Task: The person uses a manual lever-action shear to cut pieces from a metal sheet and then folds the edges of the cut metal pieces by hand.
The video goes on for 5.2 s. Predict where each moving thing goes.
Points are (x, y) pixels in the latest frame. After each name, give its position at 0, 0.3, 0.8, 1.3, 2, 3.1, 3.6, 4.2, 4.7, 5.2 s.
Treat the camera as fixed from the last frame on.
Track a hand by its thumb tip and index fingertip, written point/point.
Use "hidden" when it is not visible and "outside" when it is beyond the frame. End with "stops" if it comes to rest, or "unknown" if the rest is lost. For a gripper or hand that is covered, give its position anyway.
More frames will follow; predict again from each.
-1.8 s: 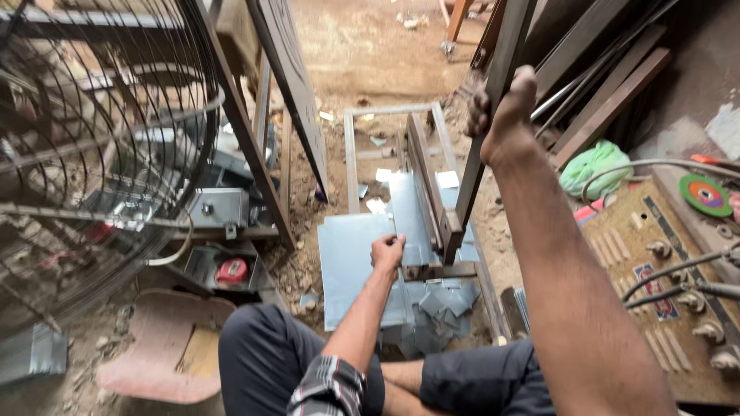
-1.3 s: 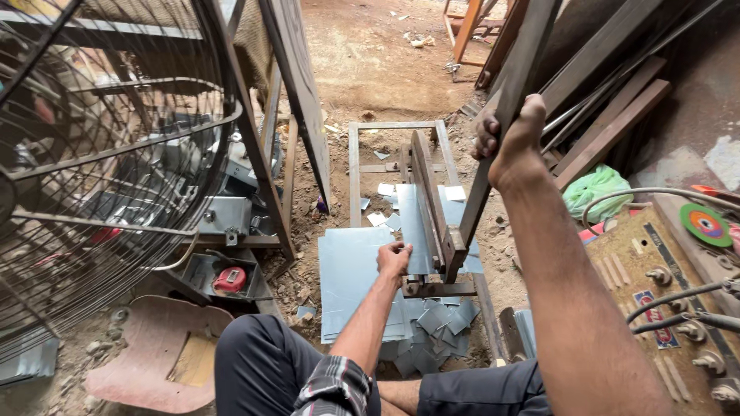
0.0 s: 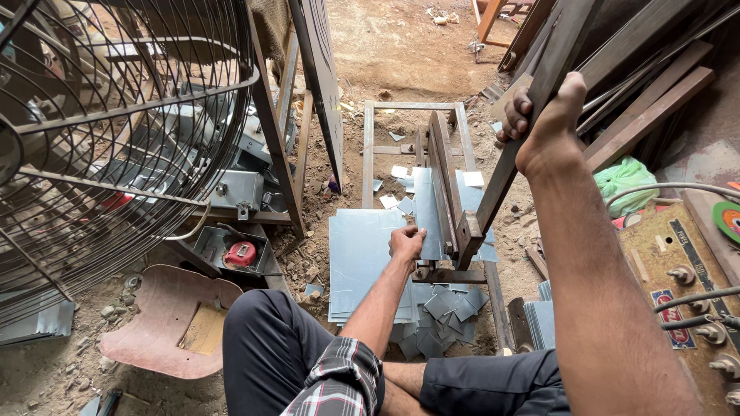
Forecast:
long steel shear lever: (526, 127) (522, 128) (545, 256) (607, 364) (521, 136) (514, 150) (512, 150) (518, 137) stops
galvanized sheet with slit corners: (445, 214) (443, 214) (446, 212) (456, 211) (448, 203) (453, 216) (424, 232) (395, 225) (393, 222) (393, 216)
left hand: (424, 231)/(418, 229) (423, 231)/(417, 229) (428, 232)/(408, 235) (428, 234)/(420, 237) (427, 235)/(418, 240) (436, 242)/(430, 250) (390, 244)/(389, 252) (366, 242)/(347, 227) (372, 245)/(359, 225) (365, 235)/(355, 225)
right hand: (564, 70)/(533, 105) (560, 71)/(529, 104) (586, 189)/(557, 220) (615, 299)/(570, 333) (574, 63)/(542, 79) (560, 56)/(530, 89) (566, 58)/(533, 88) (564, 68)/(535, 91) (562, 65)/(535, 93) (567, 60)/(534, 82)

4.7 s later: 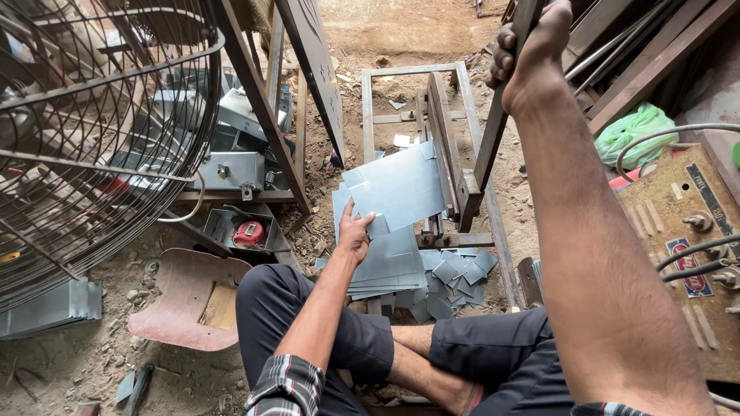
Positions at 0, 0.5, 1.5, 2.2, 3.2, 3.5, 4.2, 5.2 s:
long steel shear lever: (504, 92) (504, 91) (515, 58) (512, 63) (546, 200) (560, 333) (525, 84) (511, 70)
galvanized sheet with slit corners: (393, 191) (394, 185) (395, 163) (395, 159) (394, 156) (398, 162) (395, 164) (450, 170)
left hand: (373, 215)/(360, 197) (366, 206)/(357, 197) (363, 177)/(360, 167) (362, 175)/(360, 163) (364, 171)/(362, 161) (366, 170)/(363, 165) (366, 177)/(363, 176) (415, 187)/(412, 189)
right hand: (547, 7)/(519, 40) (552, 1)/(518, 29) (543, 3)/(521, 32) (542, 2)/(520, 31) (609, 137)/(568, 172) (596, 331)/(553, 344) (573, 22)/(526, 26) outside/(520, 22)

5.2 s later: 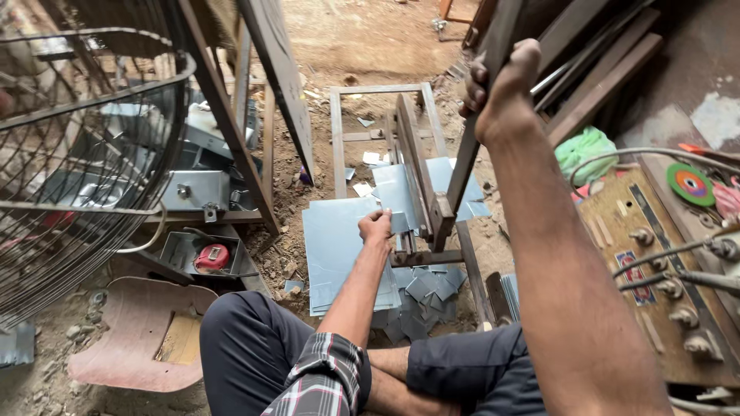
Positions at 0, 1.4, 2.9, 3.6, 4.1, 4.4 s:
long steel shear lever: (481, 110) (483, 100) (545, 352) (499, 86) (472, 146) (472, 146)
galvanized sheet with slit corners: (422, 194) (430, 185) (442, 183) (428, 186) (370, 231) (379, 248)
left hand: (389, 210)/(386, 213) (396, 197)/(393, 198) (402, 196)/(392, 202) (397, 192)/(391, 196) (339, 239)/(339, 241) (334, 254)/(339, 258)
right hand: (512, 44)/(488, 68) (517, 46)/(492, 77) (580, 327)/(539, 350) (532, 37)/(502, 59) (493, 255)/(488, 253) (464, 262)/(449, 264)

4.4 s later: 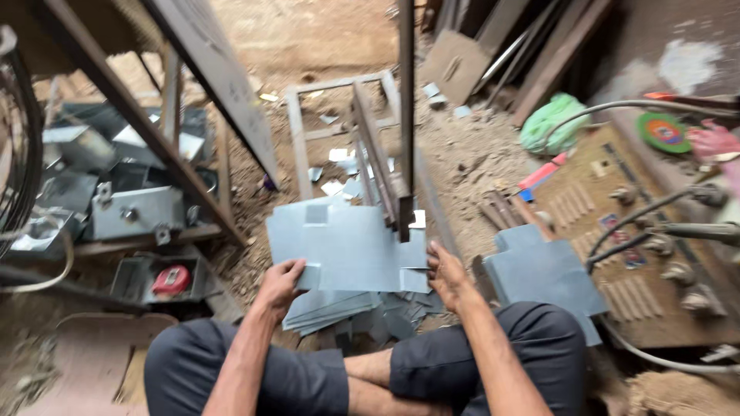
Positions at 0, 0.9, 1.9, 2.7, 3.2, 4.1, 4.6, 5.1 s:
galvanized sheet with slit corners: (347, 246) (319, 264) (319, 272) (322, 266) (317, 264) (316, 255) (311, 253) (306, 254)
small square metal offcut: hidden hidden hidden hidden hidden (379, 284) (375, 267) (366, 261)
left hand: (300, 260)/(307, 263) (282, 262)/(293, 265) (274, 265)/(304, 256) (270, 263)/(300, 253) (269, 262)/(297, 252) (266, 259)/(276, 248) (261, 259)/(265, 254) (266, 256)/(277, 249)
right hand: (437, 246)/(423, 251) (379, 275)/(370, 287) (371, 291)/(372, 291) (388, 271)/(385, 286) (384, 269)/(377, 280) (385, 279)/(376, 273) (390, 270)/(365, 275) (384, 278)/(365, 271)

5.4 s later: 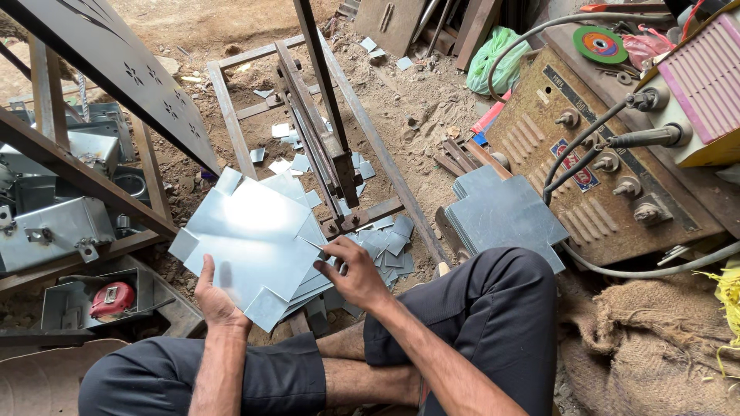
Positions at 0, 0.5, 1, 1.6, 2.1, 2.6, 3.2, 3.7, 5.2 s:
galvanized sheet with slit corners: (250, 247) (247, 248) (227, 227) (223, 226) (228, 226) (256, 232) (255, 232) (252, 259) (234, 234)
small square metal offcut: (312, 239) (327, 242) hidden hidden hidden hidden hidden hidden hidden
left hand: (207, 254)/(225, 244) (196, 260)/(216, 243) (228, 261)/(219, 250) (234, 258)/(229, 252) (237, 259)/(230, 254) (250, 255)/(223, 231) (227, 257)/(235, 257) (225, 276)/(239, 274) (227, 285)/(239, 300)
right hand: (316, 267)/(318, 256) (334, 249)/(331, 263) (332, 235)/(330, 224) (301, 279)/(296, 257) (304, 276)/(298, 257) (314, 237)/(313, 241) (328, 248)/(325, 250) (328, 281)/(310, 265) (327, 256)/(328, 258)

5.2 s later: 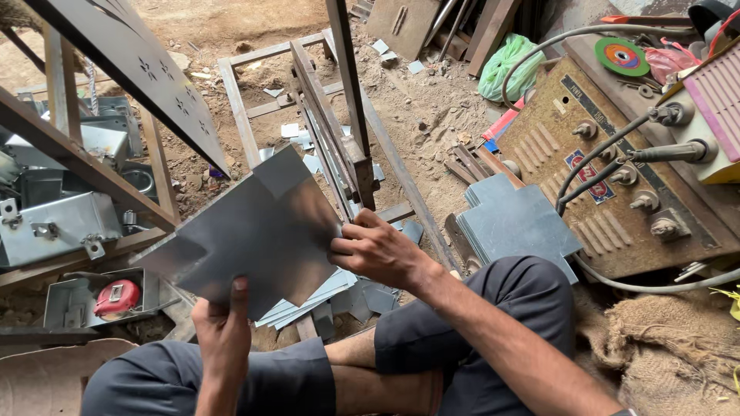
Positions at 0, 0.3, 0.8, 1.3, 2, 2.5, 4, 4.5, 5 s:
galvanized sheet with slit corners: (249, 231) (263, 241) (256, 246) (252, 244) (265, 256) (259, 242) (253, 272) (266, 257) (242, 251)
left hand: (240, 283)/(250, 298) (232, 266)/(247, 274) (250, 279)/(239, 315) (232, 271)/(246, 277) (242, 273)/(255, 287) (249, 269)/(255, 295) (225, 285)/(235, 283) (252, 271)/(263, 292) (229, 262)/(239, 289)
right hand: (341, 257)/(343, 258) (343, 257)/(340, 254) (347, 262)/(343, 264) (338, 257)/(343, 260) (346, 272)/(348, 270) (337, 259)/(335, 258) (331, 261)/(317, 259) (331, 278)/(325, 277) (347, 266)/(339, 245)

